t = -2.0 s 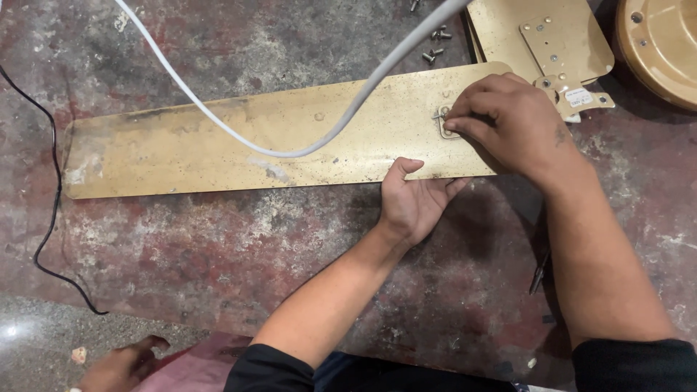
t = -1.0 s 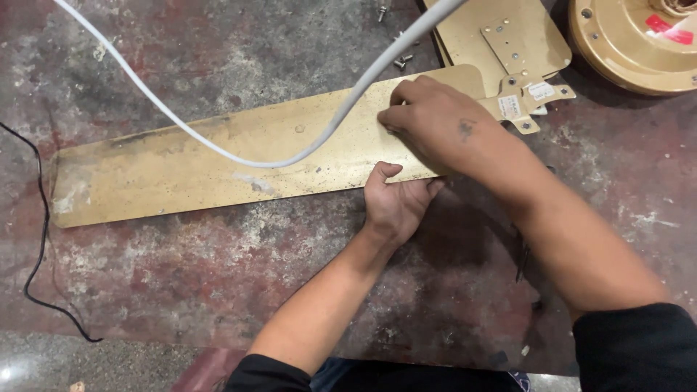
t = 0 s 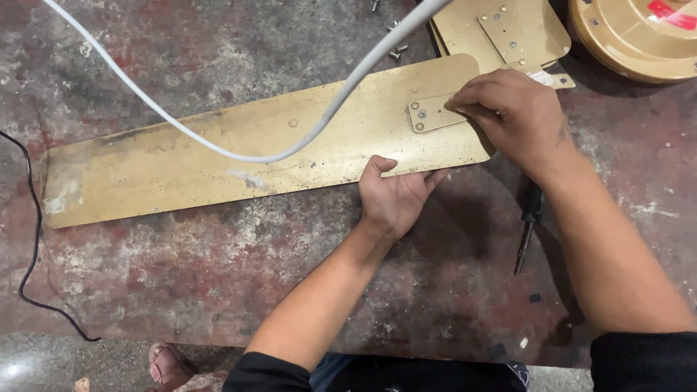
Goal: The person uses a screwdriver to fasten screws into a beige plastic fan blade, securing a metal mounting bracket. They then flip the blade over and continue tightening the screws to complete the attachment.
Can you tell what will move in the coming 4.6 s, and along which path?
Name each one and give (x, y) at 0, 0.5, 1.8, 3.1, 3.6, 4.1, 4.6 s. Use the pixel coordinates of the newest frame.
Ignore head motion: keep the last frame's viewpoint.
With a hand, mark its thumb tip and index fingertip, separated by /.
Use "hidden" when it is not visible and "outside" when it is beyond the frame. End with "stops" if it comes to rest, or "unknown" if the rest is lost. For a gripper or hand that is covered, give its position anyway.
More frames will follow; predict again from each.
long beige fan blade with bracket: (278, 146) (275, 146) (277, 149) (280, 156) (301, 154) (291, 130) (289, 128)
dark green screwdriver: (529, 221) (529, 221) (506, 82) hidden (569, 208) stops
small silver screw: (421, 113) (418, 112) (420, 113) (426, 115) (444, 113) hidden hidden
small silver screw: (449, 107) (453, 104) (454, 104) (461, 105) (483, 105) hidden hidden
left hand: (390, 156)/(423, 125) (387, 155)/(420, 123) (390, 156)/(424, 127) (395, 156)/(428, 124) (415, 172)/(446, 130) (466, 117)/(446, 104) (451, 134)/(437, 110)
right hand: (461, 113)/(456, 100) (551, 136)/(534, 122) (540, 92)/(520, 72) unknown

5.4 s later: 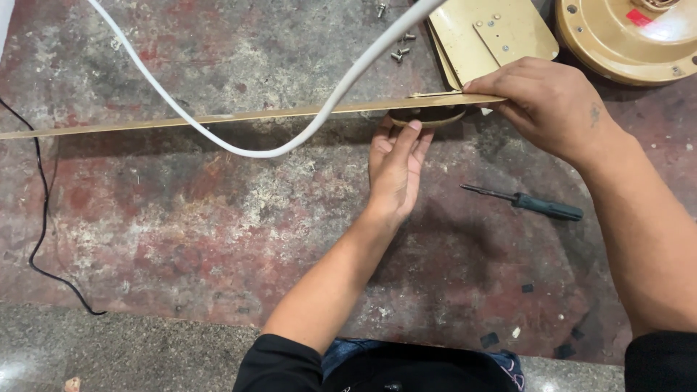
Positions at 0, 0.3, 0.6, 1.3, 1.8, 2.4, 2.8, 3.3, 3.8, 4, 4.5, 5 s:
right hand: (492, 106)/(475, 86) (494, 108)/(475, 86) (493, 110)/(474, 88) (497, 119)/(464, 92) (498, 132)/(436, 74) (500, 120)/(418, 88) (491, 129)/(414, 95) (491, 130)/(411, 97) (498, 124)/(418, 95) (496, 121)/(418, 92) (479, 126)/(451, 91) (457, 96)/(452, 90)

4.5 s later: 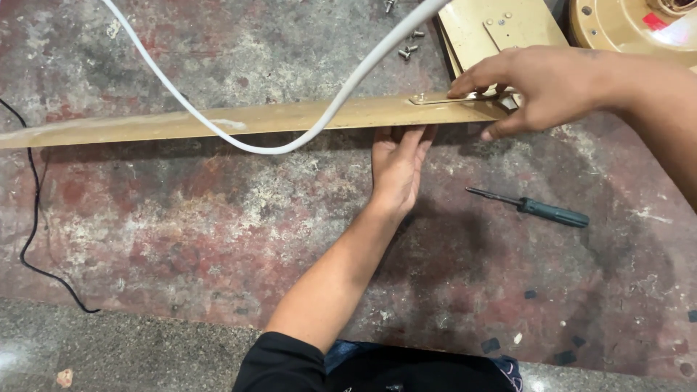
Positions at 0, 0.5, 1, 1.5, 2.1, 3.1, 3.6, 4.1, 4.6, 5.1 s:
long beige fan blade with bracket: (267, 119) (268, 119) (270, 121) (272, 112) (275, 105) (272, 105) (268, 113) stops
right hand: (487, 128)/(459, 91) (465, 96)/(460, 91) (481, 141)/(459, 90) (502, 118)/(461, 81) (496, 105)/(459, 81) (491, 103)/(462, 80) (488, 121)/(458, 88) (483, 128)/(432, 74) (483, 121)/(432, 81) (478, 129)/(430, 88)

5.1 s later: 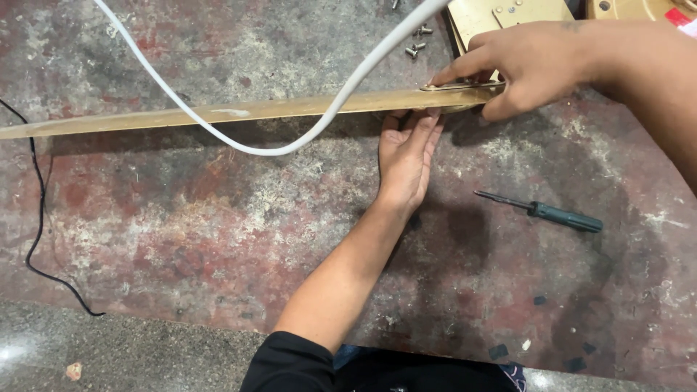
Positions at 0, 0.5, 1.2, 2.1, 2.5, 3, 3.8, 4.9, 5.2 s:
long beige fan blade with bracket: (270, 110) (268, 121) (275, 131) (260, 148) (241, 130) (253, 141) (252, 140) (244, 137) (245, 137)
dark green screwdriver: (539, 210) (539, 210) (539, 210) (539, 210) (539, 210) (539, 210) (525, 134) (471, 105) (461, 102)
beige fan blade with labelled bracket: (507, 12) (507, 12) (507, 12) (524, 68) (523, 57) (457, 53) stops
small silver screw: hidden hidden hidden (410, 149) (396, 138) (399, 145) (399, 147) (393, 146) (392, 147)
small silver screw: hidden hidden hidden (446, 150) (432, 141) (433, 147) (431, 149) (422, 137) (422, 138)
left hand: (430, 118)/(414, 98) (404, 130)/(418, 109) (401, 168)/(419, 140) (389, 195)/(403, 181) (369, 176)/(386, 153) (376, 183)/(393, 163) (377, 184)/(391, 176) (371, 186)/(382, 183) (372, 186)/(384, 181)
right hand: (488, 118)/(437, 76) (470, 136)/(435, 93) (452, 159)/(423, 119) (551, 143)/(532, 118) (540, 142)/(524, 118) (538, 163)/(550, 142) (573, 155)/(550, 136) (503, 126)/(501, 98) (486, 121)/(498, 89)

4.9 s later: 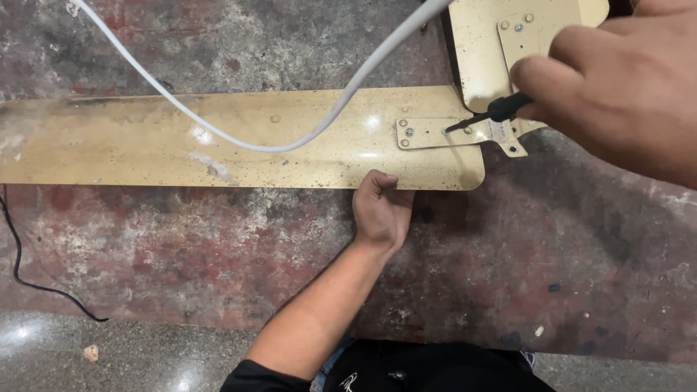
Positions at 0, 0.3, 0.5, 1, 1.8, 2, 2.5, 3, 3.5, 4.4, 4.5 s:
dark green screwdriver: (506, 107) (493, 101) (489, 93) (490, 105) (494, 89) (487, 90) (497, 79) (496, 87) (496, 97) (496, 90) (500, 89)
right hand: (541, 118)/(540, 83) (520, 109)/(535, 70) (509, 84)/(514, 63) (514, 97)/(540, 65) (508, 82)/(524, 54) (502, 75)/(541, 51) (502, 63)/(524, 38) (507, 78)/(513, 57) (501, 79)/(528, 65) (508, 70)/(541, 60) (507, 81)/(517, 55)

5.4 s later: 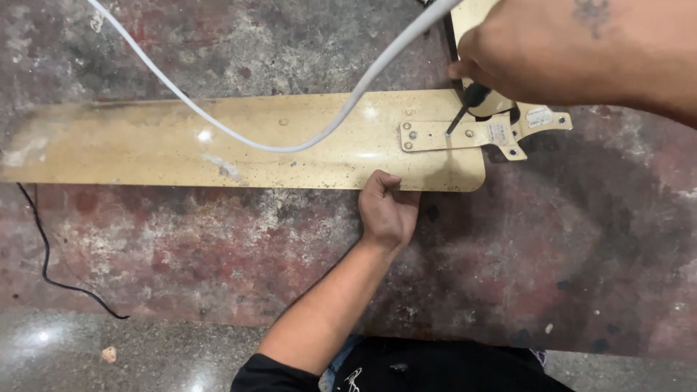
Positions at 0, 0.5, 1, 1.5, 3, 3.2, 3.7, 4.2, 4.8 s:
dark green screwdriver: (475, 95) (474, 100) (495, 114) (531, 107) (460, 91) (462, 92) (456, 82) (425, 83) (435, 87)
left hand: (393, 176)/(404, 169) (397, 175)/(410, 165) (389, 173)/(406, 149) (387, 176)/(401, 161) (391, 171)/(407, 158) stops
right hand: (494, 84)/(517, 68) (503, 97)/(508, 82) (520, 124)/(522, 95) (522, 130)/(571, 109) (502, 86)/(469, 74) (504, 85)/(469, 73) (467, 82)/(457, 58) (435, 77)/(406, 59) (454, 52)/(427, 34)

